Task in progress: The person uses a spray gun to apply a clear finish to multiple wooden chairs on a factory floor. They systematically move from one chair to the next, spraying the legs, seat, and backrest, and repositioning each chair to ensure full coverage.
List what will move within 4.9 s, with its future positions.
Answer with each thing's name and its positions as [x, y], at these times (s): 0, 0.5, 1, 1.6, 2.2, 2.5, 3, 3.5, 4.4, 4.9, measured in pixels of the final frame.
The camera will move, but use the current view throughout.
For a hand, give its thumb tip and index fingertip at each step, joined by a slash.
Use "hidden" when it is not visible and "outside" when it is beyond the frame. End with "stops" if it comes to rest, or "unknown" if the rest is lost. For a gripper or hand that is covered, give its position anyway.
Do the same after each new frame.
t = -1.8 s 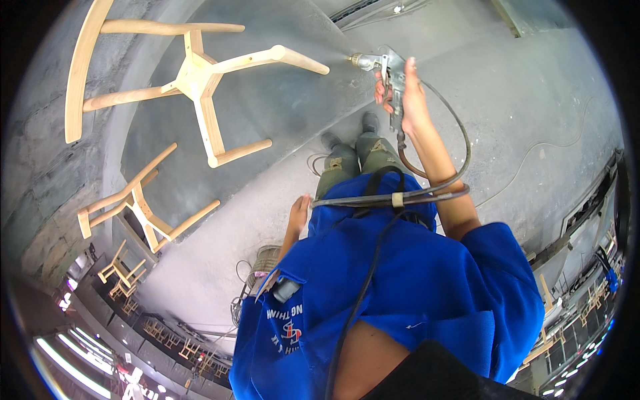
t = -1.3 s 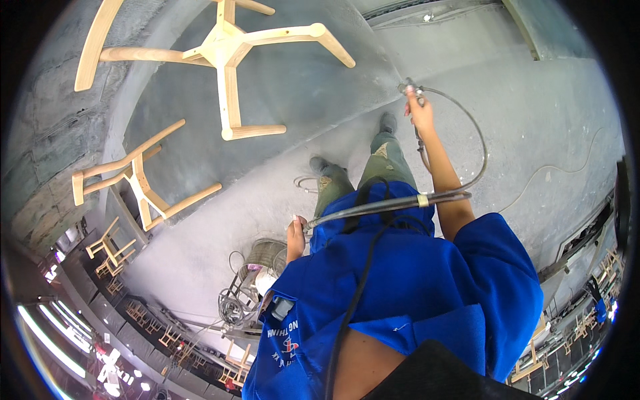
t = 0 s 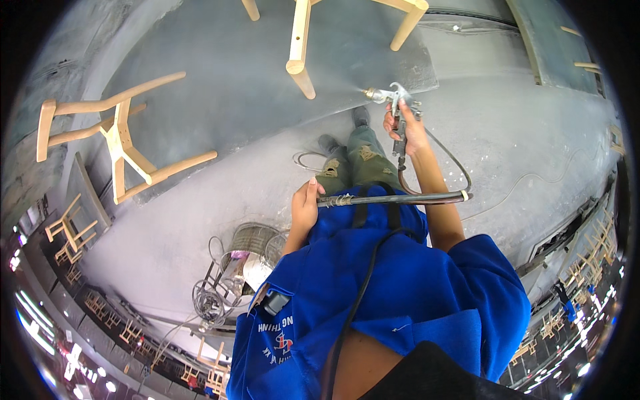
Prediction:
metal spray gun: [397, 103] [366, 76] [339, 37] [372, 44] [416, 46] outside outside [356, 10] hidden hidden
spray gun hoses taped together: [440, 198] [429, 159] [396, 113] [401, 106] [476, 115] [493, 119] [474, 119] [406, 150] [346, 169] [469, 164]
left hand: [311, 179]/[320, 194] [312, 181]/[327, 193] [316, 163]/[330, 177] [317, 140]/[329, 152] [294, 111]/[316, 122] [304, 109]/[326, 119] [298, 132]/[319, 139] [242, 162]/[264, 166] [232, 148]/[254, 149] [257, 143]/[279, 149]
right hand: [403, 99]/[389, 109] [374, 67]/[363, 81] [352, 29]/[335, 39] [388, 38]/[369, 37] [442, 28]/[403, 44] outside outside outside/[341, 5] unknown

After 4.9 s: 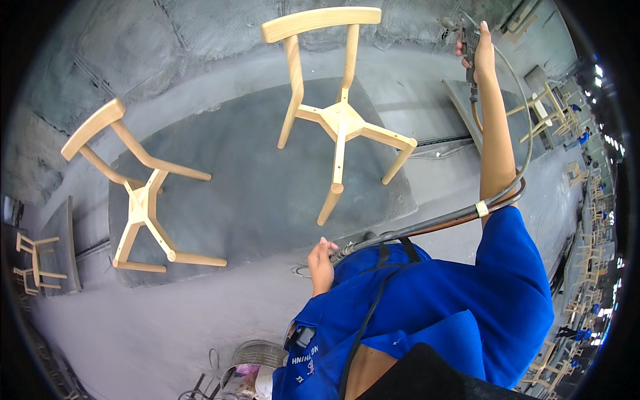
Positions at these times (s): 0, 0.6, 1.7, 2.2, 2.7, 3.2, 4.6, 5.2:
metal spray gun: [467, 40] [453, 111] [456, 287] [479, 259] [513, 214] [533, 221] [560, 211] [568, 195]
spray gun hoses taped together: [482, 209] [484, 202] [464, 288] [484, 262] [516, 243] [534, 247] [556, 213] [565, 202]
left hand: [321, 239]/[335, 248] [370, 237]/[378, 248] [449, 200]/[443, 210] [462, 185]/[456, 194] [487, 185]/[484, 192] [516, 195]/[510, 201] [540, 170]/[536, 176] [562, 144]/[560, 138]
right hand: [482, 24]/[459, 31] [465, 107]/[445, 105] [471, 288]/[454, 283] [483, 256]/[482, 261] [518, 217]/[515, 218] [537, 224]/[532, 223] [564, 215]/[558, 210] [571, 196]/[566, 195]

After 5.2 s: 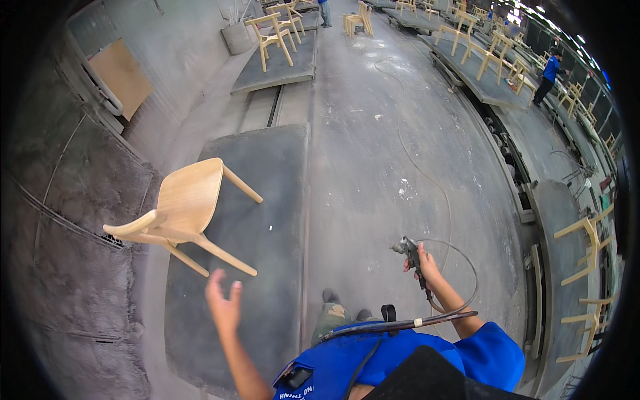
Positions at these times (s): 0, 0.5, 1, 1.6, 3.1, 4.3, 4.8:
metal spray gun: [411, 252] [378, 193] [313, 156] [306, 94] [299, 134] [217, 183] [221, 177]
spray gun hoses taped together: [418, 322] [392, 233] [336, 191] [319, 135] [324, 156] [262, 194] [266, 186]
light wooden chair with seat: [188, 200] [188, 196] [192, 184] [200, 155] [184, 192] [169, 194] [168, 197]
left hand: [237, 284]/[221, 273] [161, 211]/[144, 212] [181, 176]/[172, 182] [187, 149]/[177, 133] [242, 195]/[233, 204] [219, 200]/[216, 207] [216, 202]/[213, 209]
right hand: [421, 242]/[406, 255] [382, 183]/[376, 196] [316, 144]/[311, 156] [309, 85]/[307, 93] [298, 127]/[300, 138] [218, 182]/[215, 181] [224, 176]/[221, 176]

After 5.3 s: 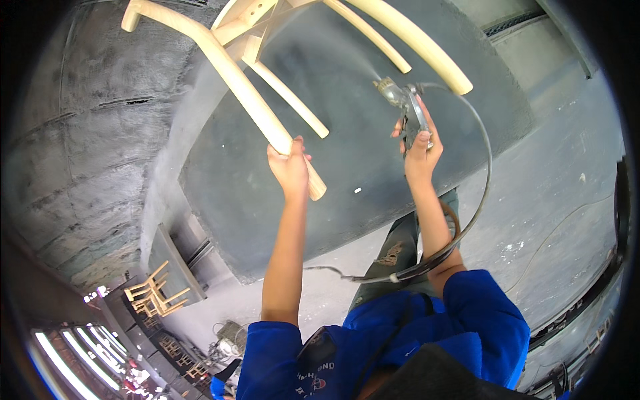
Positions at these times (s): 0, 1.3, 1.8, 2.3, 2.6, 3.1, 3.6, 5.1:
metal spray gun: [408, 105] outside hidden [25, 235] hidden [586, 302] [559, 365] [438, 308]
spray gun hoses taped together: [396, 277] [504, 213] [543, 218] outside outside [471, 370] outside [404, 386]
light wooden chair with seat: [250, 20] [271, 20] [267, 26] [222, 82] [228, 93] [185, 349] [385, 253] [263, 301]
left hand: [300, 137]/[290, 141] [323, 183]/[312, 185] [330, 190]/[320, 194] [357, 198]/[342, 198] [369, 208]/[354, 205] [307, 235]/[274, 198] [370, 204]/[356, 175] [294, 333]/[295, 334]
right hand: [421, 131]/[410, 99] outside unknown

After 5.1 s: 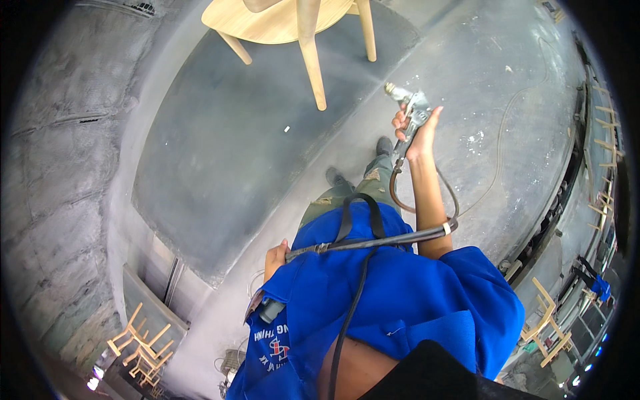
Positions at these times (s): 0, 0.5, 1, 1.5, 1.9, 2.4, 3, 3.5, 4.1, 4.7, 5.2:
metal spray gun: [414, 110] [476, 87] hidden [465, 173] [485, 129] [502, 84] [509, 29] [444, 65] [437, 90] [360, 149] [365, 163]
spray gun hoses taped together: [445, 229] [508, 282] [486, 228] [439, 235] [441, 198] [461, 156] [487, 113] [441, 150] [481, 194] [404, 219] [410, 255]
light wooden chair with seat: [275, 15] [275, 15] [275, 15] outside [284, 9] [289, 52] [255, 53] stops
left hand: [285, 243]/[288, 256] [304, 197]/[311, 216] [303, 186]/[313, 198] [236, 26]/[227, 10] [276, 49]/[263, 31] [458, 38]/[472, 35] [344, 145]/[342, 149] [342, 202]/[347, 221] [350, 216]/[338, 221] [288, 246]/[284, 254] [291, 242]/[291, 253]
right hand: [445, 109]/[404, 108] [579, 121]/[444, 77] unknown

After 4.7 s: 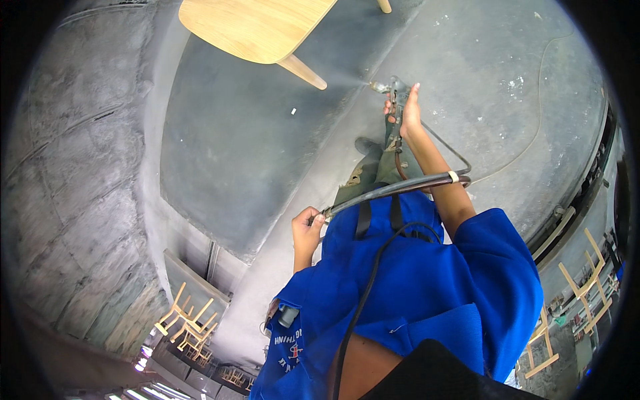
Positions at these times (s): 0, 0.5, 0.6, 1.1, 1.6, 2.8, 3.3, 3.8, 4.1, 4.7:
metal spray gun: [397, 97] [405, 111] [415, 121] [490, 141] [463, 101] [481, 20] [442, 24] outside [276, 22] [281, 35]
spray gun hoses taped together: [453, 177] [462, 221] [452, 227] [446, 243] [453, 202] [473, 134] [442, 138] [362, 87] [349, 118] [401, 107]
light wooden chair with seat: [255, 20] [255, 20] [255, 20] [268, 9] [264, 74] [253, 46] [203, 33] [185, 52] [183, 61] [180, 55]
left hand: [324, 213]/[319, 222] [327, 207]/[328, 219] [331, 197]/[333, 208] [219, 52]/[233, 50] [241, 142]/[250, 129] [303, 50]/[279, 16] outside outside outside outside
right hand: [419, 83]/[389, 94] [405, 112]/[403, 123] [419, 125]/[415, 132] [504, 146]/[483, 142] [473, 95]/[457, 107] [517, 20]/[467, 21] [449, 17]/[436, 34] outside [287, 4]/[274, 32] [295, 28]/[291, 36]

